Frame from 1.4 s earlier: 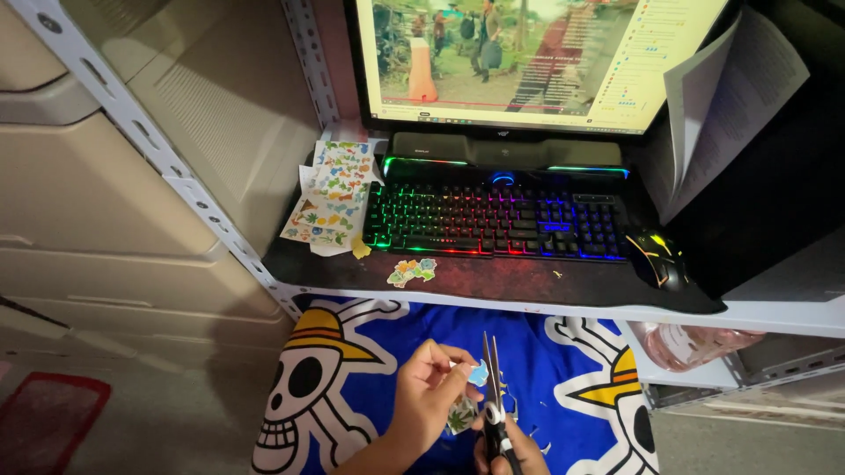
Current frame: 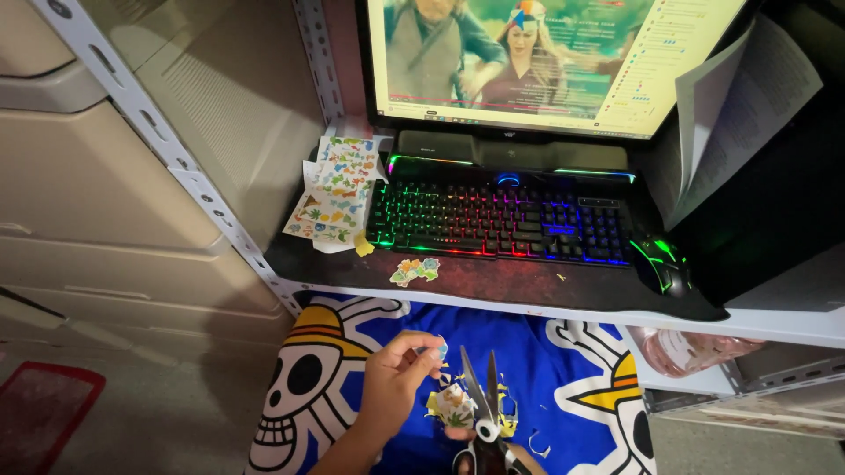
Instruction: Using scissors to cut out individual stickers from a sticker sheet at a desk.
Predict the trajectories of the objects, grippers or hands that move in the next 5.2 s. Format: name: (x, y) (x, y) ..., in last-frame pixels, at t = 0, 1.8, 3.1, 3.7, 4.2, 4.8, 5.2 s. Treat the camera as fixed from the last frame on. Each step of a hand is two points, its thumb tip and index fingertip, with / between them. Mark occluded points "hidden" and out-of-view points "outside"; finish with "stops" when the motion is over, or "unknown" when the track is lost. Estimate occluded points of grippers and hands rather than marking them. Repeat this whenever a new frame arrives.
black and white scissors: (487, 430) (496, 401) (510, 390) stops
small blue sticker cutout: (440, 350) (485, 338) (501, 353) (499, 349) stops
left hand: (436, 351)/(443, 345) (478, 335)/(475, 325) (494, 350)/(492, 343) (499, 358)/(494, 337) (509, 358)/(504, 365) stops
right hand: (473, 470)/(448, 433) (518, 459)/(465, 436) (536, 442)/(478, 435) (541, 442)/(483, 434) (538, 443)/(480, 435) (541, 449)/(480, 439) (542, 449)/(481, 440)

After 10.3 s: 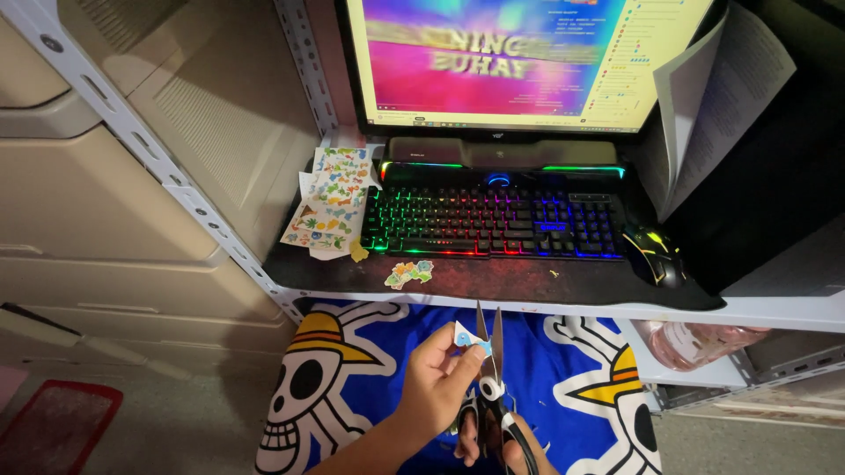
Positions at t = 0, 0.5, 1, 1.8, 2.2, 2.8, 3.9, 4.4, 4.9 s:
small blue sticker cutout: (473, 340) (473, 338) (475, 338) (477, 338) (477, 339) (486, 356) (489, 357) (485, 355) (468, 356)
left hand: (480, 348)/(476, 364) (479, 347)/(471, 363) (481, 348)/(468, 362) (482, 350)/(467, 364) (483, 350)/(474, 359) (481, 355)/(473, 366) (481, 356)/(472, 369) (476, 354)/(471, 367) (463, 355)/(462, 352)

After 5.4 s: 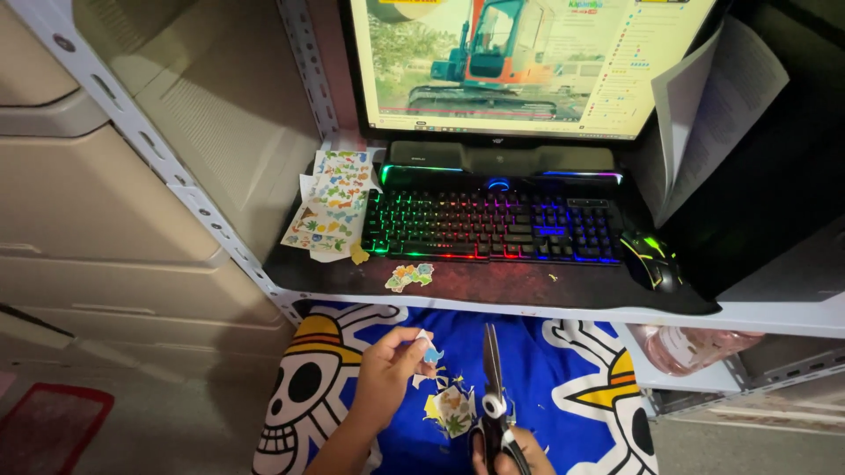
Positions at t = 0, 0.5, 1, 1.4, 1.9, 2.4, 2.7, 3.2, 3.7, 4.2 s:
black and white scissors: (494, 405) (487, 411) (483, 416) (478, 416) stops
left hand: (426, 341)/(432, 338) (428, 350)/(431, 344) (431, 353)/(427, 345) (433, 356)/(429, 349) (434, 359)/(430, 352) stops
right hand: (481, 445)/(480, 453) (497, 445)/(474, 460) (482, 433)/(470, 430) (494, 457)/(461, 454) (488, 453)/(459, 443) (493, 462)/(461, 467) (490, 456)/(460, 453) (486, 451)/(461, 448) (488, 455)/(459, 446) (489, 461)/(459, 464)

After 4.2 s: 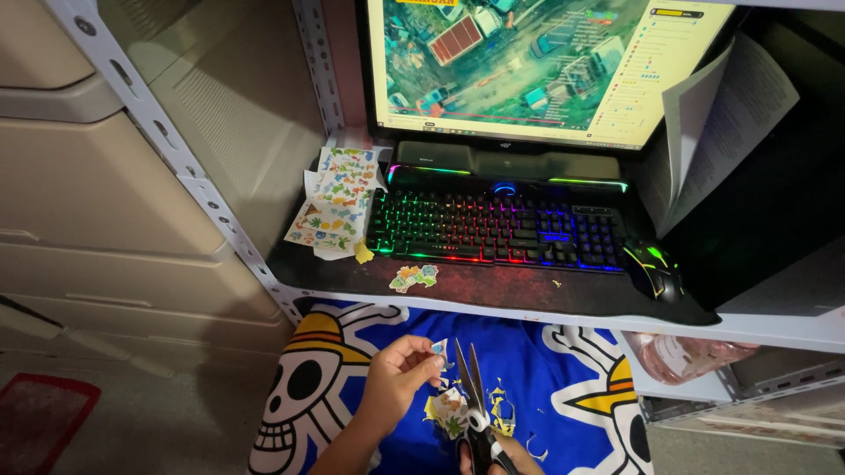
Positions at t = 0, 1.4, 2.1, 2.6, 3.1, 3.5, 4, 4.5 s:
right hand: (493, 463)/(460, 465) (494, 462)/(458, 456) (496, 463)/(462, 464) (494, 462)/(461, 464) (491, 461)/(459, 459) (493, 464)/(462, 467) (474, 434)/(459, 440) (495, 461)/(461, 465)

